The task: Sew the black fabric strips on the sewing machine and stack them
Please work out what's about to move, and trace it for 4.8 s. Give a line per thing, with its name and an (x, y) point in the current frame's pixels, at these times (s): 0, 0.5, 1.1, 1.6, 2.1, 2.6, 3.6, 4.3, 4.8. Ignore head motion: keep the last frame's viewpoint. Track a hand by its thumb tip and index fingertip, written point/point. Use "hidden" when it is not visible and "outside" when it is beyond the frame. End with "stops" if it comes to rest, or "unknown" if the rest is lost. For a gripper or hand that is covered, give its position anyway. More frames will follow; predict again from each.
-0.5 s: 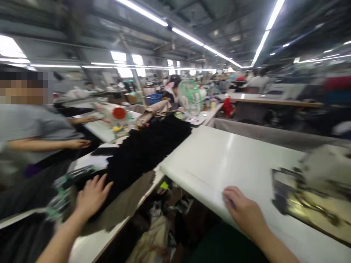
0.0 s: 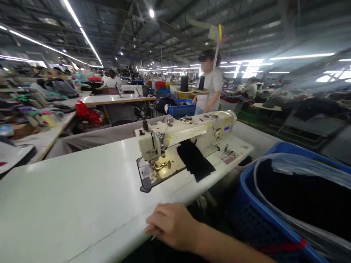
small thread snips: (155, 235) (188, 217) (228, 196) (199, 207) hidden hidden (179, 224) (175, 221) (175, 220)
black fabric strip with label: (196, 160) (195, 160) (196, 172) (168, 202) (151, 227) (144, 227) (150, 202) (151, 198) (151, 197)
right hand: (144, 233)/(151, 226) (210, 166)/(207, 165) (207, 194)/(203, 183) (185, 206)/(186, 213) unknown

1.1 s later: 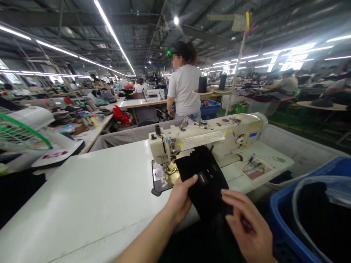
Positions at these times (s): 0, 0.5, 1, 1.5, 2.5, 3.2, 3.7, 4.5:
small thread snips: (247, 225) (209, 227) hidden hidden (185, 239) (181, 234) (182, 233) (181, 229)
black fabric strip with label: (206, 186) (172, 214) (153, 238) (148, 233) (158, 207) (160, 203) stops
left hand: (201, 176)/(199, 172) (164, 180)/(163, 181) (147, 205)/(156, 200) (146, 188)/(149, 190) (163, 181)/(166, 180) (164, 179)/(167, 177) stops
right hand: (219, 215)/(215, 200) (193, 221)/(194, 228) unknown

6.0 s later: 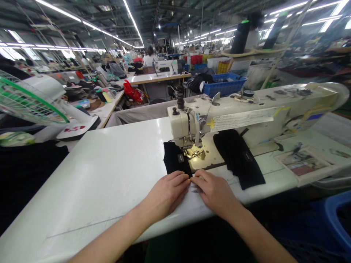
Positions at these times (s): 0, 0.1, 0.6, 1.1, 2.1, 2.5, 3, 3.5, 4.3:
small thread snips: (199, 191) (197, 187) (200, 180) (240, 172) (255, 168) (252, 169) (263, 159) (260, 208) (219, 214)
black fabric strip with label: (177, 161) (176, 158) (173, 150) (170, 144) (165, 140) (166, 140) (124, 155) (92, 169) (92, 169)
black fabric strip with label: (240, 159) (240, 159) (240, 159) (233, 150) (232, 151) (232, 149) (236, 155) (216, 173) (187, 201)
left hand: (188, 190)/(194, 184) (187, 186)/(193, 182) (184, 174)/(189, 170) (182, 164)/(186, 162) (180, 158)/(185, 156) (178, 158)/(184, 154) (129, 175)/(136, 169) (183, 184)/(181, 160) (184, 160)/(182, 164)
right hand: (200, 185)/(191, 181) (199, 182)/(191, 179) (204, 176)/(194, 169) (232, 167)/(237, 159) (247, 164)/(245, 162) (240, 161)/(242, 161) (248, 153)/(253, 156) (237, 190)/(233, 187) (203, 207)/(200, 201)

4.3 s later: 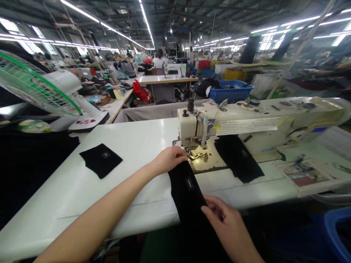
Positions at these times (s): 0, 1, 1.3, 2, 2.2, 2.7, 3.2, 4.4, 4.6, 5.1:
small thread snips: (218, 213) (207, 219) (206, 217) (204, 212) (205, 218) (204, 216) (203, 207) (205, 184) (247, 174) (262, 172)
black fabric strip with label: (188, 199) (184, 186) (184, 186) (184, 184) (184, 183) (184, 173) (183, 168) (181, 155) (180, 153) (178, 148)
black fabric strip with label: (239, 158) (239, 158) (239, 158) (239, 158) (239, 158) (239, 158) (239, 158) (239, 158) (234, 152) (237, 158)
left hand: (188, 159)/(185, 163) (186, 161)/(189, 159) (186, 160)/(190, 159) (185, 159)/(189, 158) (185, 160)/(189, 157) (188, 210)/(198, 201) (188, 205)/(197, 197) (188, 183)/(192, 178) (187, 180)/(192, 175) (185, 172)/(191, 168)
right hand: (203, 205)/(201, 200) (206, 208)/(197, 206) (204, 208)/(197, 206) (210, 210)/(198, 206) (210, 211)/(196, 203) (210, 210)/(197, 201) (207, 204)/(196, 196) (207, 179)/(199, 174) (237, 167)/(242, 161) (249, 166)/(255, 170)

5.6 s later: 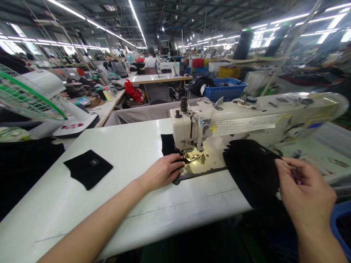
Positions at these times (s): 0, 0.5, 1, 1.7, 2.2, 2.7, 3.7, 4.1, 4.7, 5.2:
small thread snips: (295, 174) (290, 167) hidden hidden (253, 207) (221, 225) (207, 226) (205, 225) (202, 219) (206, 232)
black fabric strip with label: (170, 148) (168, 144) (168, 142) (137, 153) stops
black fabric strip with label: (257, 165) (253, 160) (251, 154) (221, 163) (210, 192) (183, 210) (180, 194) (181, 193) (180, 190) (180, 180)
left hand: (181, 170)/(186, 166) (180, 165)/(185, 161) (180, 162)/(186, 160) (173, 171)/(176, 169) (198, 170)/(193, 168) (181, 162)/(179, 167) (183, 163)/(182, 162) (182, 162)/(183, 161) (181, 161)/(183, 159) (189, 227)/(200, 215)
right hand: (276, 161)/(278, 161) (276, 157)/(277, 158) (274, 146)/(272, 151) (243, 170)/(236, 165) (236, 202)/(230, 196) (200, 226)/(204, 230) (207, 216)/(196, 213) (206, 216)/(196, 214) (211, 218)/(196, 215) (215, 228)/(195, 211)

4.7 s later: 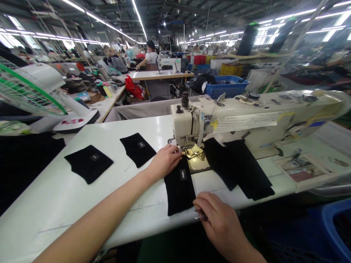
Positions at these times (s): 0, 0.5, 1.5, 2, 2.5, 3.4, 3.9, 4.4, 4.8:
small thread snips: (201, 214) (204, 227) (194, 188) (233, 163) (244, 163) (257, 192) (234, 202) (217, 209) (216, 219)
black fabric strip with label: (180, 186) (180, 176) (176, 157) (171, 146) (168, 139) (165, 139) (146, 145) stops
black fabric strip with label: (220, 162) (220, 162) (220, 162) (219, 162) (226, 158) (223, 164) (193, 226) (179, 192) (176, 200)
left hand: (181, 157)/(183, 156) (188, 221)/(199, 210) (185, 187)/(191, 181) (183, 170)/(187, 167) (181, 160)/(185, 159) (176, 160)/(181, 155) (194, 189)/(200, 177) (177, 160)/(179, 157) (181, 162)/(179, 162)
right hand: (209, 213)/(195, 210) (214, 222)/(194, 207) (202, 186)/(190, 180) (229, 162)/(231, 155) (241, 160)/(239, 156) (242, 183)/(236, 185) (213, 215)/(241, 230) (200, 205)/(199, 194) (199, 211)/(195, 205)

